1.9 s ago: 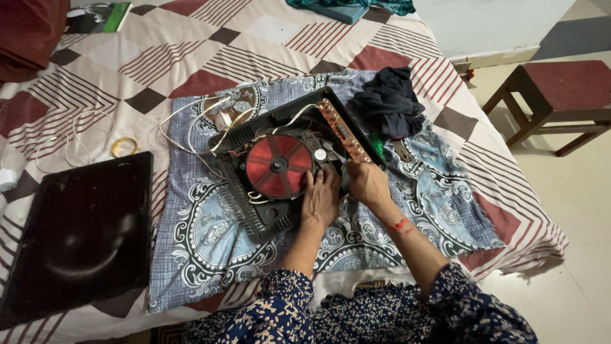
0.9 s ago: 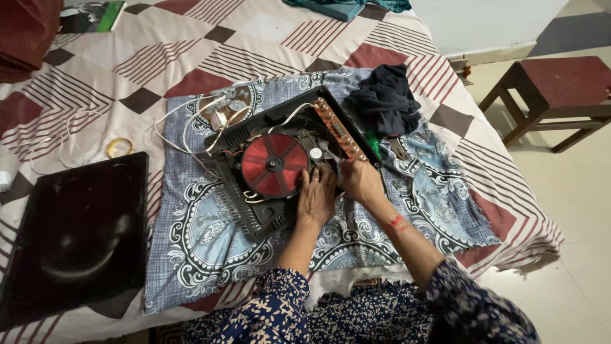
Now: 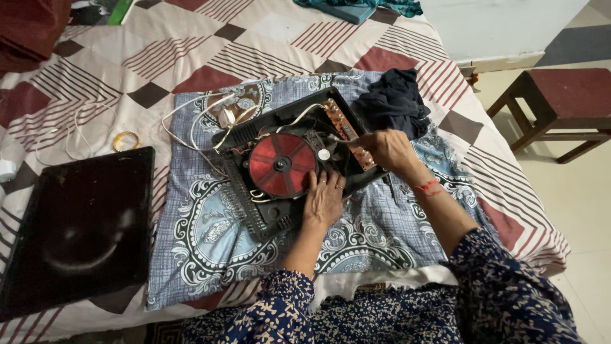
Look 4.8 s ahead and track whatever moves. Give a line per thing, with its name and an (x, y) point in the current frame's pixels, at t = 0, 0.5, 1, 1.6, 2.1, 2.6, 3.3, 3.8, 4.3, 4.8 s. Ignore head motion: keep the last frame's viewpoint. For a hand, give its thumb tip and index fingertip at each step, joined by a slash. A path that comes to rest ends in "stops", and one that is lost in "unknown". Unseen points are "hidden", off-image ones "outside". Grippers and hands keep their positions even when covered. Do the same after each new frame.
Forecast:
gray toothbrush: (348, 142) (354, 151) (353, 163) (339, 134) (339, 139) (351, 152) (356, 147) (350, 137) (361, 164) (367, 175)
left hand: (345, 195)/(340, 176) (347, 195)/(340, 174) (346, 197)/(339, 173) (343, 195)/(341, 177) (348, 197)/(339, 176) (350, 197)/(342, 175) (343, 194)/(342, 178) (347, 195)/(341, 177) (351, 194)/(338, 172) (339, 215)/(328, 188)
right hand: (368, 143)/(354, 143) (373, 159)/(362, 154) (371, 169)/(371, 168) (351, 134)/(341, 124) (353, 144)/(346, 132) (368, 166)/(368, 157) (371, 145)/(379, 149) (364, 133)/(351, 135) (374, 163)/(376, 161) (380, 182)/(376, 176)

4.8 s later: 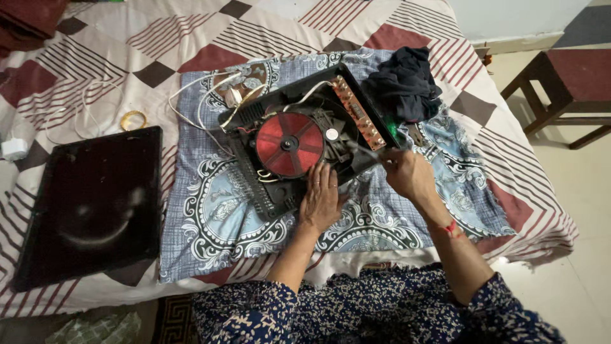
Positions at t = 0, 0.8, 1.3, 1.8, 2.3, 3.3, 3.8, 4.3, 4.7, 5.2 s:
gray toothbrush: (372, 155) (355, 166) (362, 162) (355, 174) (356, 165) (352, 144) (350, 140) (385, 150) (372, 160) (383, 170)
left hand: (342, 195)/(332, 168) (333, 201)/(333, 171) (344, 198)/(335, 172) (345, 199)/(334, 174) (345, 199)/(332, 175) (345, 200)/(331, 176) (343, 200)/(332, 176) (341, 187)/(330, 169) (340, 193)/(325, 156) (341, 186)/(320, 151)
right hand: (386, 161)/(382, 155) (365, 180)/(363, 176) (374, 173)/(369, 171) (377, 185)/(370, 178) (370, 172)/(366, 170) (368, 138)/(364, 139) (368, 137)/(364, 140) (406, 156)/(405, 156) (383, 175)/(382, 177) (396, 185)/(390, 177)

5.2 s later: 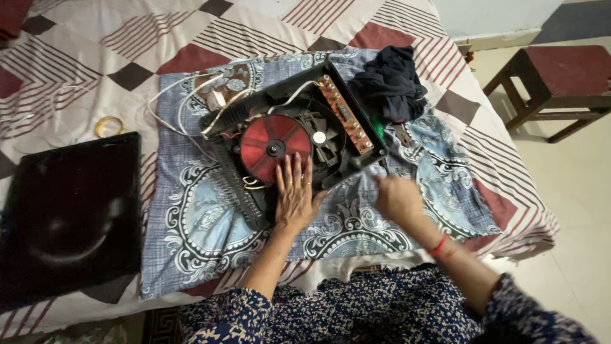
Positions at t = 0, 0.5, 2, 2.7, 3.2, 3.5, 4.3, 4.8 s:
gray toothbrush: (368, 173) (352, 186) (314, 145) (320, 148) (306, 126) (319, 118) (317, 82) (313, 95)
right hand: (383, 188)/(376, 179) (372, 198)/(370, 192) (330, 166)/(328, 158) (337, 162)/(334, 158) (326, 141)/(322, 133) (339, 125)/(335, 122) (327, 86)/(326, 88) (332, 94)/(335, 92)

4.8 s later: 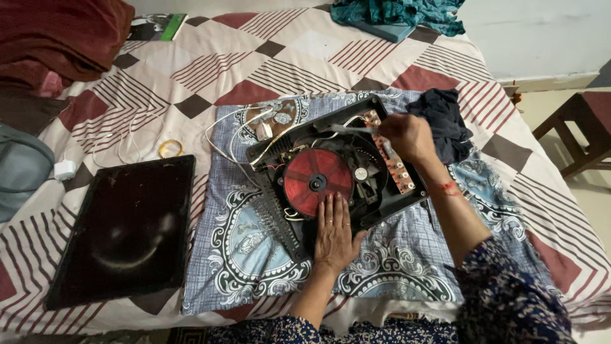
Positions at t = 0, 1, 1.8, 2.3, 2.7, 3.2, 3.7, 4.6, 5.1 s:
open black induction cooktop base with red coil: (330, 178) (330, 177) (330, 177) (331, 180) (333, 178) (336, 167) (336, 166) (338, 172) (342, 171)
gray toothbrush: (358, 130) (327, 136) (348, 140) (387, 175) (387, 173) (395, 173) (396, 175) (450, 126) (449, 130)
left hand: (366, 231)/(341, 199) (367, 230)/(342, 198) (368, 230)/(342, 198) (358, 210)/(335, 189) (283, 184)/(281, 181) (276, 178)/(277, 175) (284, 180)/(282, 177) (294, 192)/(279, 184) (346, 159)/(330, 109)
right hand: (377, 131)/(380, 128) (332, 129)/(329, 131) (369, 144)/(370, 140) (404, 190)/(405, 190) (404, 189)/(405, 190) (406, 192)/(411, 189) (406, 190)/(412, 190) (423, 142)/(425, 137) (430, 144)/(433, 136)

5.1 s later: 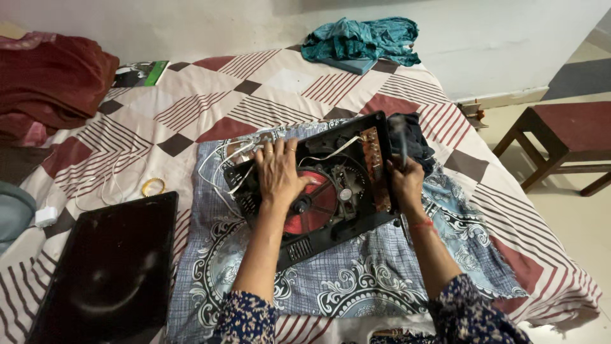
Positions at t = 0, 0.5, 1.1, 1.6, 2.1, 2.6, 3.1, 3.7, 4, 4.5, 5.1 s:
gray toothbrush: (403, 146) (345, 155) (337, 153) (335, 153) (346, 154) (344, 157) (384, 127) (350, 127) (365, 124) (364, 127) (346, 134)
right hand: (389, 160)/(391, 153) (367, 161)/(362, 148) (359, 154)/(355, 151) (354, 162)/(349, 156) (373, 170)/(371, 159) (366, 164)/(363, 158) (410, 117)/(402, 121) (370, 119)/(368, 120) (389, 114)/(388, 118) (385, 117)/(384, 121) (368, 127)/(366, 130)

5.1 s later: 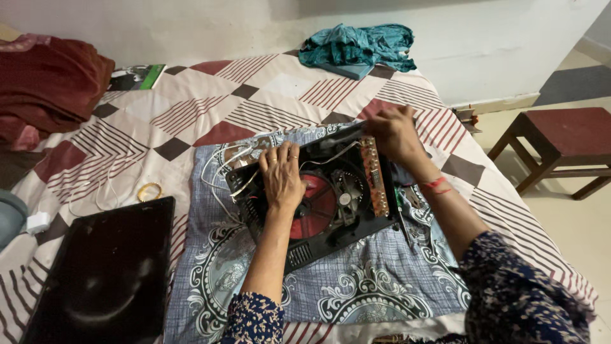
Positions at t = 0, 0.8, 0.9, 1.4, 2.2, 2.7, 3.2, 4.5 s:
gray toothbrush: (348, 137) (346, 135) (341, 143) (344, 144) (341, 134) (352, 133) (362, 131) (350, 157)
right hand: (371, 130)/(369, 133) (362, 139)/(356, 140) (362, 139)/(360, 141) (366, 142)/(356, 138) (363, 137)/(354, 122) (374, 124)/(372, 127) (384, 121)/(385, 125) (368, 162)/(366, 160)

